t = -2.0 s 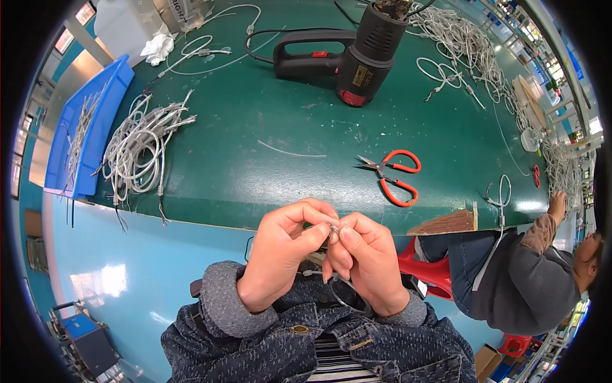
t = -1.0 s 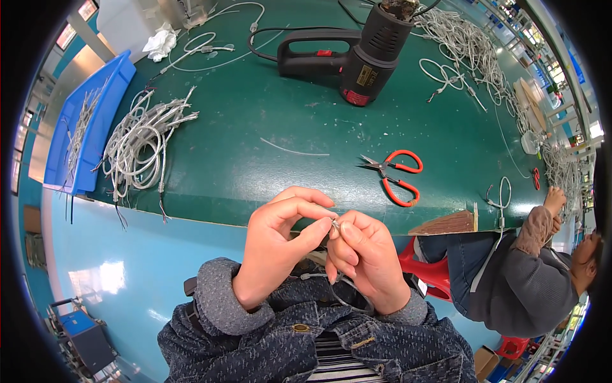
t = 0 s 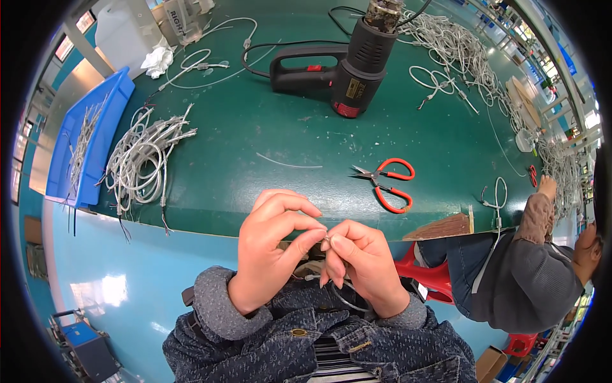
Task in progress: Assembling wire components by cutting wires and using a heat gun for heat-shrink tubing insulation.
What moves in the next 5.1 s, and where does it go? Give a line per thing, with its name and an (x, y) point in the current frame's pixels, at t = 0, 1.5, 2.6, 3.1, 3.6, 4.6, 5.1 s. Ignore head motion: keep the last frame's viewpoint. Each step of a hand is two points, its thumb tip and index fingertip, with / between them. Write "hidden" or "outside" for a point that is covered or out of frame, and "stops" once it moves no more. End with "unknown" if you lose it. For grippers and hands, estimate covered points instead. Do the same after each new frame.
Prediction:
grey cable with stripped ends: (335, 285) (339, 256) (303, 251) (304, 261) (292, 257) (292, 251) (287, 254)
left hand: (319, 232)/(314, 226) (313, 219)/(315, 210) (322, 247)/(325, 234) (323, 264)/(325, 249) (306, 260)/(311, 244) (308, 251)/(316, 240) (315, 251)/(324, 240)
right hand: (337, 233)/(326, 245) (338, 232)/(333, 236) (334, 243)/(338, 228) (339, 245)/(338, 257) (314, 246)/(321, 244) (345, 234)/(335, 236) (343, 241)/(339, 236)

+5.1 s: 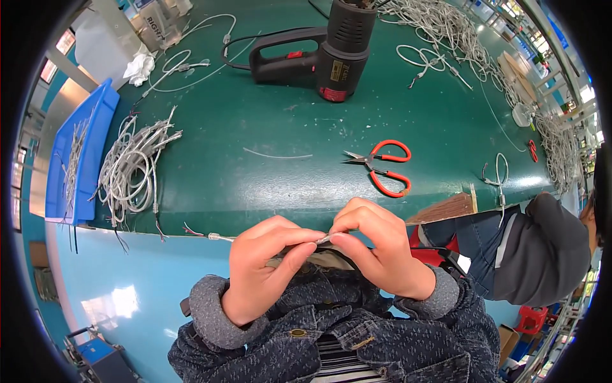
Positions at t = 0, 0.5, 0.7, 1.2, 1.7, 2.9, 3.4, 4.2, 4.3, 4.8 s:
red-handled scissors: (382, 166) (382, 166) (380, 169) (361, 219) (360, 222) (364, 237) (363, 235) (362, 232) (362, 232) (363, 238)
grey cable with stripped ends: (282, 251) (273, 258) (266, 252) (264, 253) (265, 255) (268, 262) stops
left hand: (311, 245)/(319, 233) (304, 248)/(311, 239) (298, 248)/(307, 240) (298, 266)/(305, 259) (301, 269)/(305, 264) (308, 266)/(309, 269) (307, 266)/(311, 266) (308, 260)/(308, 264) stops
right hand: (339, 233)/(334, 228) (388, 183)/(379, 164) (404, 174)/(390, 150) (367, 233)/(335, 225) (363, 243)/(332, 233) (369, 254)/(331, 240) stops

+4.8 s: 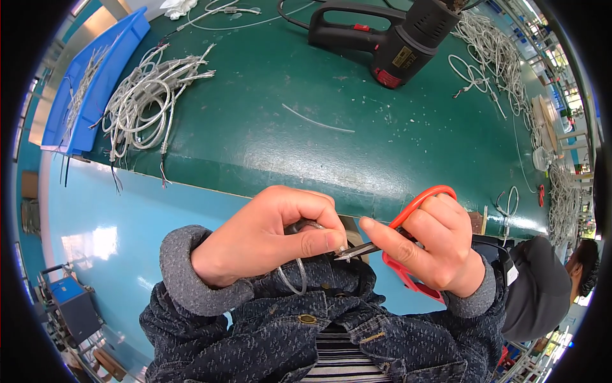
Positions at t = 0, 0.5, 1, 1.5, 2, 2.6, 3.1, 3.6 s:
red-handled scissors: (398, 230) (397, 227) (395, 227) (397, 223) (387, 219) (360, 225) (370, 219) (371, 216)
grey cable with stripped ends: (294, 236) (289, 231) (289, 232) (289, 234) (271, 260) (281, 239) (280, 236) (286, 230)
left hand: (345, 243)/(337, 248) (336, 244)/(330, 248) (337, 250)/(330, 250) (340, 240)/(335, 247) (332, 232)/(331, 238) (329, 222)/(323, 221) (330, 221)/(322, 218) (335, 217)/(327, 216)
right hand: (397, 245)/(371, 221) (396, 243)/(371, 220) (398, 251)/(370, 224) (400, 246)/(369, 219) (388, 236)/(358, 215) (349, 215)/(345, 203) (357, 210)/(356, 199) (358, 204)/(358, 194)

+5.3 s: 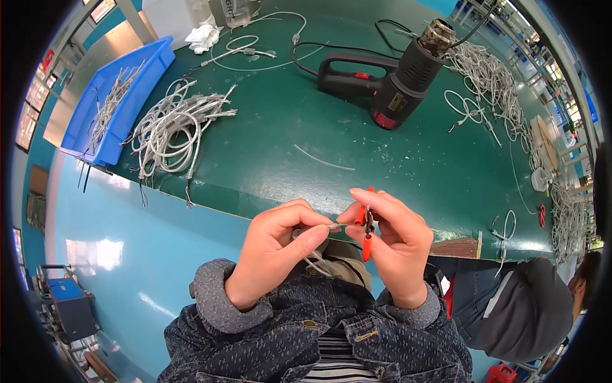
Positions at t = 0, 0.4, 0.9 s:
red-handled scissors: (368, 224) (359, 233) (389, 227)
left hand: (325, 233)/(332, 228) (321, 236)/(325, 231) (326, 265)/(329, 256)
right hand: (352, 230)/(354, 190) (352, 236)/(346, 207) (387, 237)/(363, 219)

